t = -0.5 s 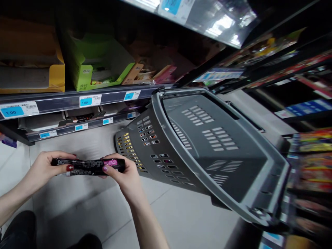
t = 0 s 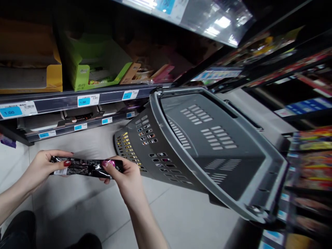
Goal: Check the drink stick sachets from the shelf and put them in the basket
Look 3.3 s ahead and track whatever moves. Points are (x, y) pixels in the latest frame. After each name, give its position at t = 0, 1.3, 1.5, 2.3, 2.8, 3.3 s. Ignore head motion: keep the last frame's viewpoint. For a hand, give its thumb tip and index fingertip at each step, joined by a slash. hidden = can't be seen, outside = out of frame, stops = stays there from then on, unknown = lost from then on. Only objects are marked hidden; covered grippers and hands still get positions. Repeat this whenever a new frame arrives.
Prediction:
black and purple drink stick sachet: (87, 167) (94, 175) (91, 172) (104, 190) (96, 196) (96, 191)
left hand: (72, 161)/(72, 154) (71, 179)/(78, 177) (73, 182)/(78, 178) (97, 212)/(100, 216) (88, 205)/(88, 223) (93, 206)/(98, 216)
right hand: (102, 161)/(104, 168) (119, 186)/(116, 173) (118, 163)/(116, 159) (119, 168)/(112, 159) (123, 166)/(109, 166) (114, 160)/(124, 173)

